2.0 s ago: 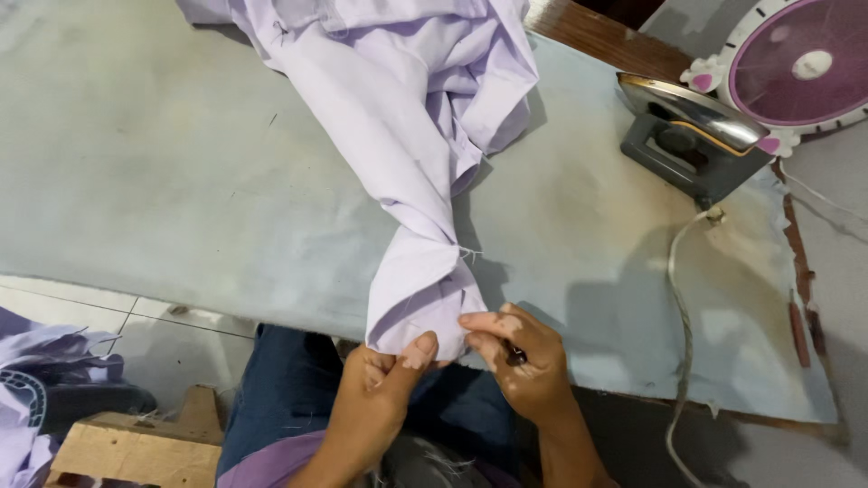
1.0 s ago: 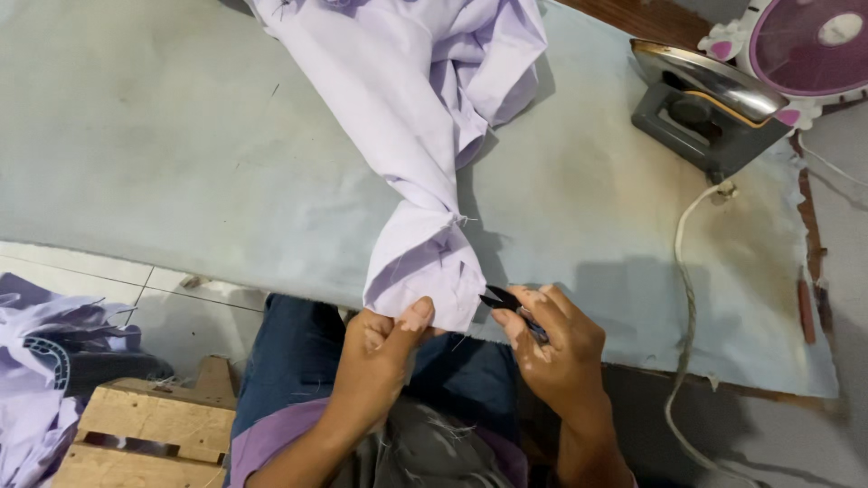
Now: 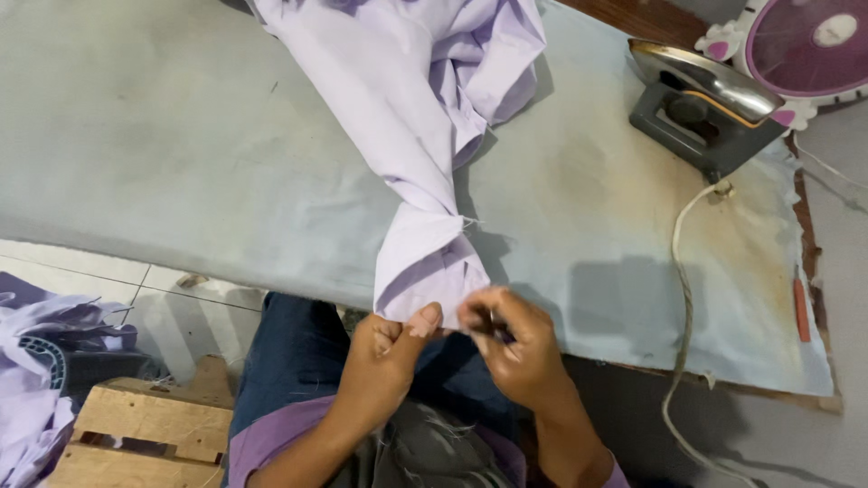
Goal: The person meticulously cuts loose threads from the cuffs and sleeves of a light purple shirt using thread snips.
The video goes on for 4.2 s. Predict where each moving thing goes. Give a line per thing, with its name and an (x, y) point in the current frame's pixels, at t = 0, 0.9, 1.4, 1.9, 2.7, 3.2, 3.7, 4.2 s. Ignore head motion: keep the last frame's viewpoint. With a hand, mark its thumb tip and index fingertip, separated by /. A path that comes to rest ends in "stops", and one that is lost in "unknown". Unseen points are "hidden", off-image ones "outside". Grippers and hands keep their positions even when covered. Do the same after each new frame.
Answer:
light purple shirt: (410, 92) (411, 95) (402, 87) (402, 74) (400, 82) (400, 83) (401, 83) (399, 91)
black thread snips: (496, 328) (490, 322) (503, 291) (475, 256) (489, 338) (436, 322) (442, 313) (530, 269)
left hand: (438, 311)/(388, 363) (406, 285)/(370, 236) (354, 225)/(409, 237) (361, 244)/(397, 257) (431, 270)/(425, 274) (399, 274)/(406, 281) (410, 284)/(413, 300) (287, 316)/(325, 339)
right hand: (480, 324)/(465, 320) (456, 305)/(472, 328) (477, 266)/(477, 279) (453, 247)/(454, 250) (448, 330)/(446, 340) (441, 306)/(418, 336) (443, 293)/(425, 324) (484, 272)/(495, 244)

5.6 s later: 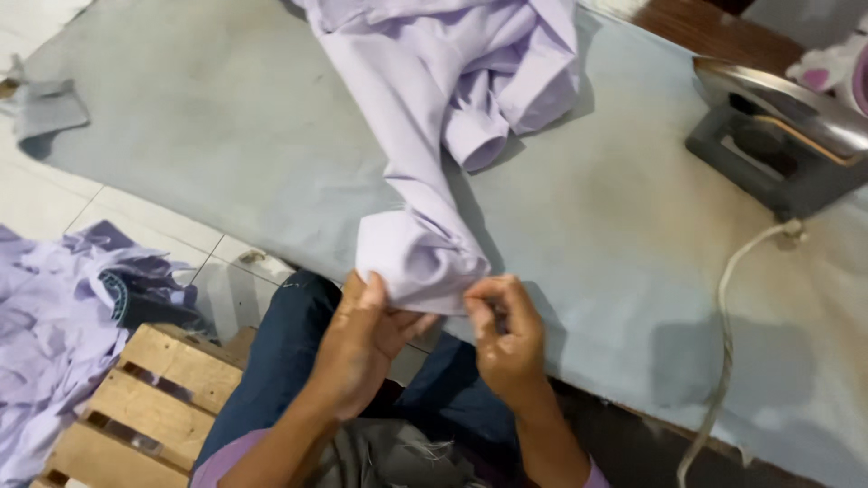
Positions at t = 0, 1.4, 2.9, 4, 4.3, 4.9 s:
light purple shirt: (427, 79) (405, 77) (404, 75) (406, 82) stops
black thread snips: (499, 317) (408, 426) (475, 325) (465, 322) (448, 317) (461, 387)
left hand: (374, 278)/(397, 268) (372, 278)/(384, 257) (358, 300)/(363, 317) (359, 309)/(375, 320) (374, 317)/(382, 328) (367, 316)/(375, 327)
right hand: (474, 299)/(469, 303) (383, 417)/(397, 409) (425, 335)/(435, 331) (438, 325)/(440, 306) (429, 319)/(431, 308) (445, 347)/(437, 363)

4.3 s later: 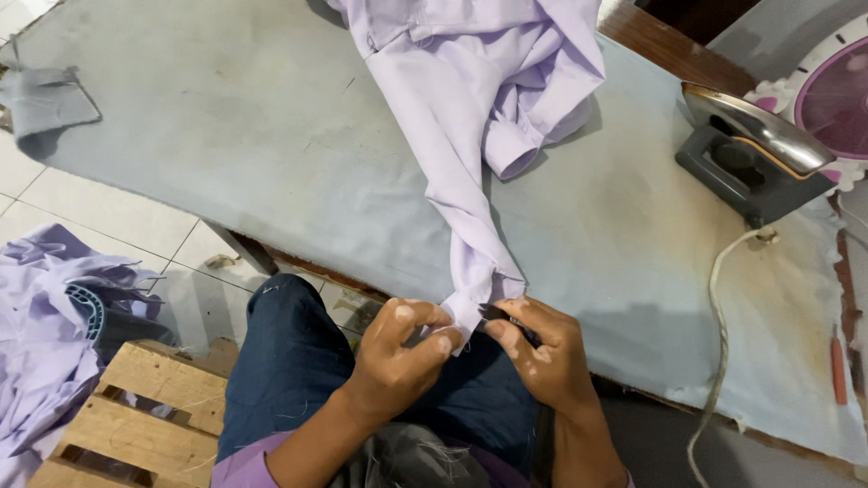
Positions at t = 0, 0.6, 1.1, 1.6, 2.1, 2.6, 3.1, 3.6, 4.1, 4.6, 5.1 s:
light purple shirt: (468, 95) (474, 98) (477, 93) (481, 99) (476, 97) (465, 103) (458, 105) (453, 107) (462, 104) (469, 106) (460, 105)
black thread snips: (509, 321) (552, 387) (539, 302) (535, 319) (546, 303) (509, 351) (519, 358) (550, 429) (501, 344) (544, 329) (521, 393)
left hand: (453, 325)/(460, 335) (447, 325)/(451, 334) (460, 337)/(472, 360) (444, 311)/(458, 300) (438, 301)/(457, 293) (435, 311)/(459, 302) (445, 315)/(471, 308) (429, 311)/(427, 344) (435, 321)/(412, 356) (448, 328)/(402, 368) (430, 320)/(402, 361)
right hand: (491, 324)/(489, 313) (527, 351)/(528, 366) (497, 303)/(502, 307) (497, 319)/(511, 298) (507, 297)/(506, 295) (486, 329)/(480, 336) (479, 339)/(480, 318) (507, 414)/(524, 439) (481, 347)/(491, 330) (508, 330)/(513, 312) (501, 418)/(484, 386)

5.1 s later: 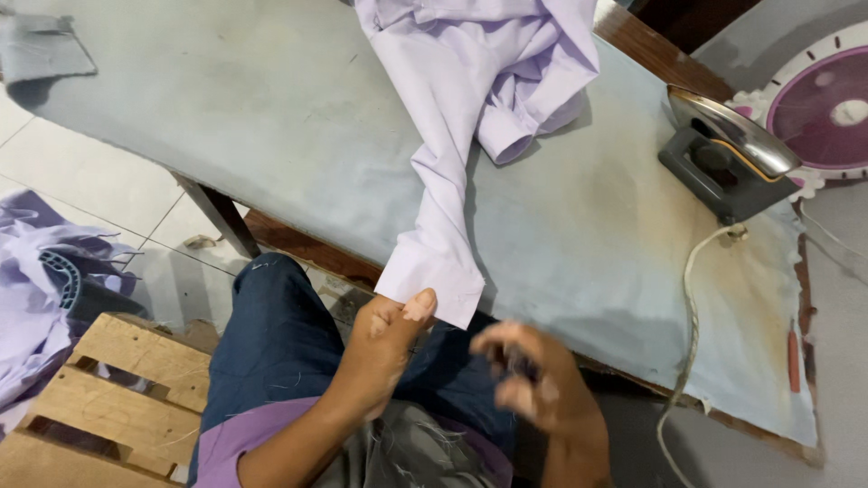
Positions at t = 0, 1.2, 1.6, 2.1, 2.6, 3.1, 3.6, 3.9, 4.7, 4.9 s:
black thread snips: (515, 363) (498, 336) (526, 331) (539, 394) (493, 330) (513, 311) (514, 301) (491, 441) (461, 382) (493, 329)
left hand: (429, 294)/(400, 332) (432, 294)/(433, 315) (425, 288)/(399, 331) (422, 286)/(417, 310) (439, 305)/(398, 347) (434, 297)/(400, 337) (437, 299)/(448, 285) (416, 278)/(419, 268) (424, 281)/(436, 287) (417, 279)/(434, 287)
right hand: (496, 385)/(480, 358) (463, 331)/(465, 324) (485, 339)/(483, 340) (504, 377)/(506, 400) (469, 315)/(465, 315) (480, 318)/(484, 310) (469, 308)/(480, 322) (453, 472)/(451, 465) (454, 389)/(442, 382) (460, 354)/(454, 308)

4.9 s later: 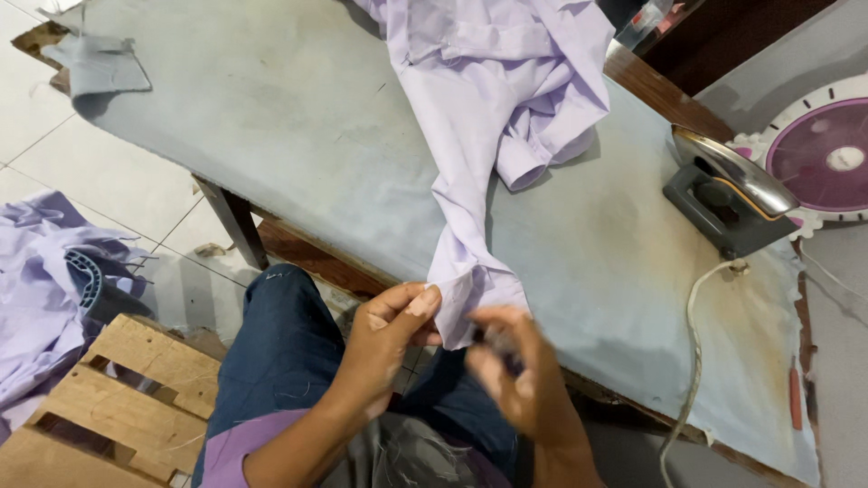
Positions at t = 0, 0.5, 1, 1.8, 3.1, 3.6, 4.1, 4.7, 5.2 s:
light purple shirt: (490, 114) (490, 114) (490, 113) (487, 111) (492, 111) (482, 122) stops
black thread snips: (505, 347) (489, 322) (496, 314) (484, 339) (539, 279) (535, 295) (524, 361) (516, 339) (526, 410)
left hand: (433, 296)/(449, 304) (437, 300)/(453, 303) (441, 305)/(454, 312) (444, 315)/(459, 314) (414, 242)/(441, 245) (388, 236)/(438, 250) (370, 248)/(407, 239) (396, 268)/(439, 256) (453, 294)/(465, 277)
right hand: (472, 370)/(467, 325) (475, 326)/(478, 300) (482, 316)/(486, 294) (464, 332)/(463, 323) (524, 271)/(513, 272) (509, 284)/(499, 292) (480, 368)/(473, 373) (485, 308)/(487, 300) (488, 398)/(489, 418)

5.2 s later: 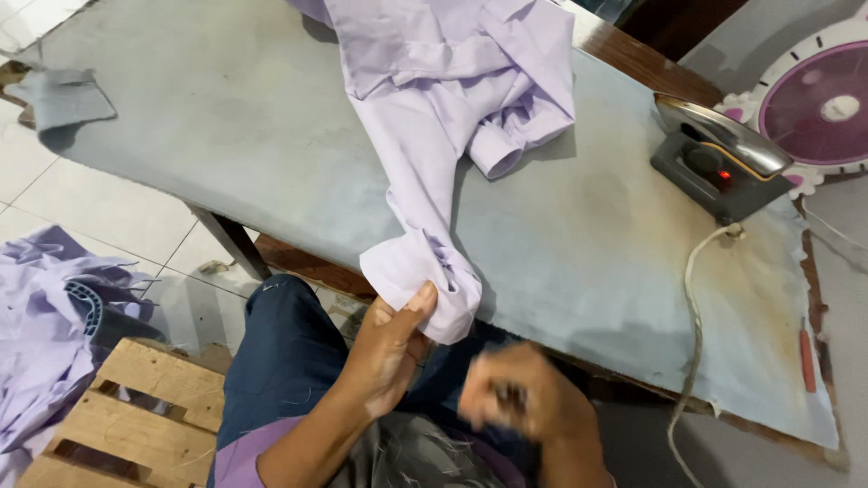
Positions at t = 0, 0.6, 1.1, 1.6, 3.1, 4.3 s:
black thread snips: (509, 397) (496, 321) (496, 329) (496, 309) (466, 346) (492, 357)
left hand: (432, 289)/(444, 271) (426, 283)/(437, 276) (433, 292)/(447, 277) (408, 303)/(418, 281) (424, 322)/(445, 294) (437, 300)/(457, 301)
right hand: (469, 389)/(474, 409) (476, 322)/(483, 320) (462, 325)/(480, 308) (464, 297)/(458, 291) (448, 314)/(443, 309) (489, 338)/(475, 342)

